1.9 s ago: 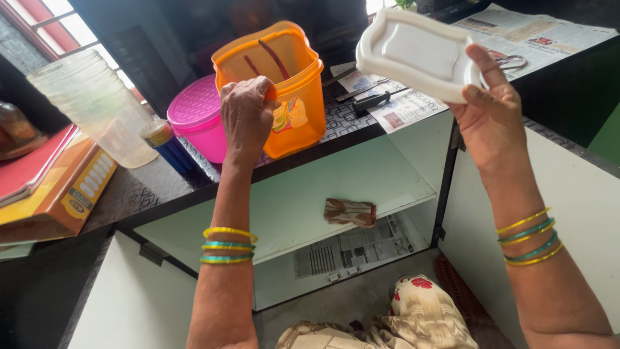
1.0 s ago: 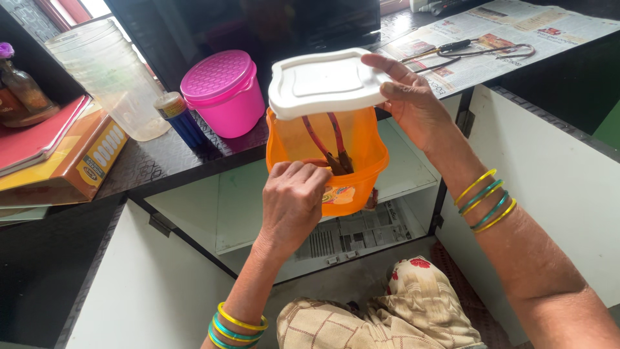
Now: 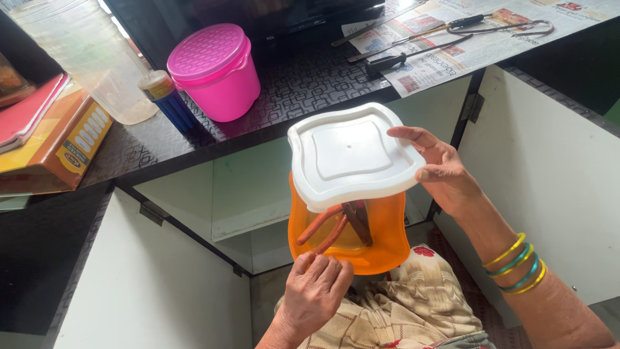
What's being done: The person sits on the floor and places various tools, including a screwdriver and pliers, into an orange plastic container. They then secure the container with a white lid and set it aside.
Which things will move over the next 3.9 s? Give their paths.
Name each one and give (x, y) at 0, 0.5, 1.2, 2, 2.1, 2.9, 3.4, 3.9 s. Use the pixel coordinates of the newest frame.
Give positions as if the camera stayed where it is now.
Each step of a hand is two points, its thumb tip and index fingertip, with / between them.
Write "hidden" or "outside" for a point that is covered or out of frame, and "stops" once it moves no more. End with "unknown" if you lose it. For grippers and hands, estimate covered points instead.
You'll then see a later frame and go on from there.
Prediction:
orange plastic container: (351, 231) (353, 248) (363, 264) (360, 259) (360, 259) (372, 222) (390, 199) (369, 206)
white square lid: (353, 152) (358, 160) (348, 192) (340, 190) (340, 191) (347, 151) (382, 122) (362, 122)
left hand: (338, 273)/(343, 263) (344, 288)/(344, 281) (338, 286)/(342, 274) (328, 269)/(337, 259) (328, 270)/(337, 258) (340, 224)/(352, 215) (380, 200)/(368, 176) (367, 198)/(291, 116)
right hand: (419, 176)/(395, 131) (439, 183)/(403, 138) (421, 229)/(395, 163) (412, 213)/(397, 149) (412, 208)/(404, 136) (415, 116)/(376, 95) (464, 96)/(411, 78) (458, 90)/(404, 77)

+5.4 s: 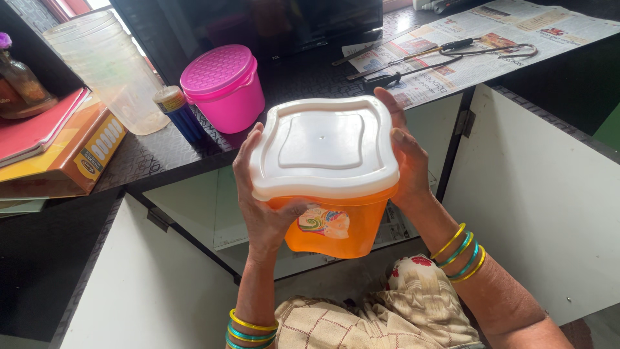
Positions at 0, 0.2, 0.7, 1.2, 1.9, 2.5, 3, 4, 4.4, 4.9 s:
orange plastic container: (331, 221) (327, 223) (328, 225) (317, 218) (310, 182) (307, 130) (306, 110) (297, 97) stops
white square lid: (324, 142) (322, 145) (323, 146) (312, 139) (300, 111) (296, 65) (292, 47) (285, 44) (285, 37) (285, 37)
left hand: (308, 210)/(258, 137) (308, 210)/(258, 136) (312, 218)/(258, 140) (298, 206)/(251, 137) (280, 165)/(235, 99) (290, 107)/(242, 60) (293, 87)/(239, 45) (289, 83)/(237, 46) (272, 67)/(251, 44) (260, 60)/(254, 51)
right hand: (397, 135)/(379, 98) (396, 133)/(373, 102) (392, 116)/(366, 103) (384, 134)/(356, 100) (362, 134)/(364, 78) (361, 79)/(344, 32) (354, 53)/(332, 13) (338, 53)/(330, 11) (324, 49)/(319, 29) (308, 79)/(324, 13)

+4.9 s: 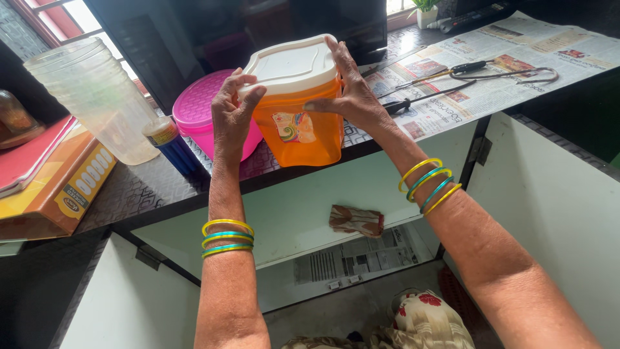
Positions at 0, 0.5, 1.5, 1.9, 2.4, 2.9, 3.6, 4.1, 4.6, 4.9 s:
orange plastic container: (300, 124) (298, 123) (303, 126) (315, 120) (320, 120) (320, 125) (321, 122) (322, 113) (321, 117) (314, 120)
white square lid: (289, 64) (289, 64) (293, 68) (301, 61) (307, 59) (311, 56) (313, 57) (313, 58) (310, 53) (308, 55)
left hand: (260, 90)/(254, 79) (259, 80)/(253, 72) (282, 111)/(255, 79) (304, 105)/(267, 74) (311, 115)/(279, 65) (320, 108)/(287, 67) (315, 118)/(291, 69) (289, 101)/(280, 72) (293, 101)/(284, 67) (292, 102)/(283, 74)
right hand: (312, 109)/(331, 38) (315, 115)/(326, 50) (329, 105)/(325, 74) (349, 86)/(338, 67) (339, 94)/(325, 67) (300, 93)/(293, 69) (321, 99)/(311, 78) (358, 87)/(346, 66) (313, 91)/(303, 66) (297, 91)/(294, 72)

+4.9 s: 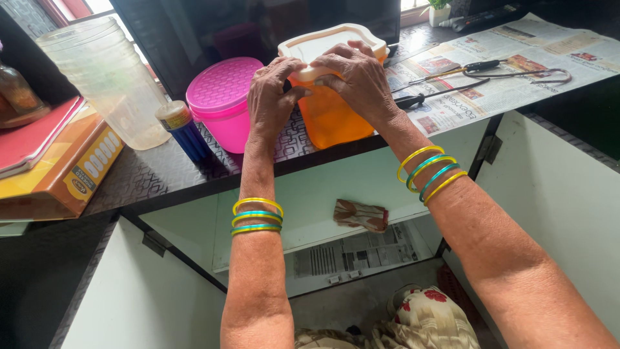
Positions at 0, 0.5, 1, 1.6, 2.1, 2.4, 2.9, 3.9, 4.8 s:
orange plastic container: (331, 112) (338, 108) (340, 111) (355, 157) (330, 219) (280, 242) (154, 253) (118, 187) (119, 160)
white square lid: (329, 47) (332, 52) (334, 55) (349, 95) (314, 155) (252, 180) (103, 192) (86, 138) (94, 117)
left hand: (310, 94)/(303, 65) (327, 111)/(280, 75) (336, 135)/(297, 104) (349, 187)/(305, 146) (324, 248)/(271, 210) (277, 272)/(220, 237) (162, 278)/(101, 257) (126, 202)/(84, 187) (123, 177)/(95, 167)
right hand: (316, 82)/(314, 63) (353, 90)/(387, 33) (357, 125)/(369, 84) (376, 177)/(389, 123) (358, 236)/(363, 174) (314, 260)/(318, 191) (206, 265)/(206, 187) (165, 202)/(161, 140) (165, 177)/(164, 130)

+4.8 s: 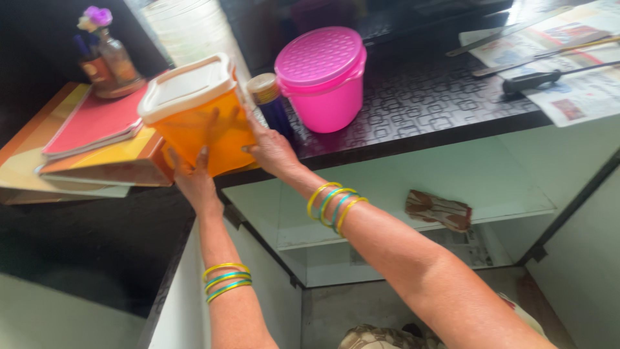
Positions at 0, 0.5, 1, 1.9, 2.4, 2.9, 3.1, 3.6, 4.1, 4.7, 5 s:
orange plastic container: (205, 132) (212, 129) (216, 125) stops
left hand: (208, 148)/(183, 137) (233, 156)/(198, 147) (345, 158)/(317, 140) (469, 194)/(443, 166) (487, 205)/(455, 174) (497, 216)/(462, 182) (500, 216)/(464, 180) (463, 209)/(430, 176) (430, 168)/(399, 142) (411, 122)/(384, 102) (407, 117)/(384, 99)
right hand: (244, 152)/(246, 103) (273, 163)/(278, 118) (372, 172)/(368, 139) (564, 195)/(520, 176) outside/(555, 179) outside/(581, 181) outside/(591, 179) outside/(547, 165) (574, 155)/(505, 129) (499, 103)/(451, 92) (488, 99)/(445, 89)

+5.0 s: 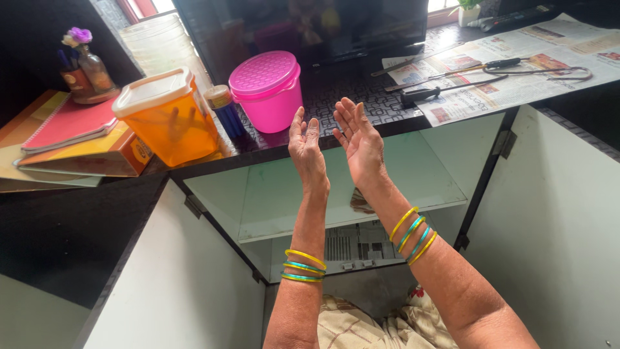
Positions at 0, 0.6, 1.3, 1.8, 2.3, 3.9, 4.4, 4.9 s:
stack of clear plastic containers: (161, 45) (161, 45) (161, 45) (161, 45) (161, 45) hidden hidden (307, 98)
left hand: (314, 120)/(303, 108) (321, 115)/(311, 103) (290, 122)/(278, 108) (248, 136)/(242, 132) (253, 139)/(247, 143) (236, 131)/(227, 128) (275, 104)/(213, 62) (332, 156)/(248, 96)
right hand: (363, 107)/(344, 101) (352, 103)/(337, 98) (302, 118)/(295, 112) (238, 107)/(233, 94) (188, 54)/(178, 33) unknown

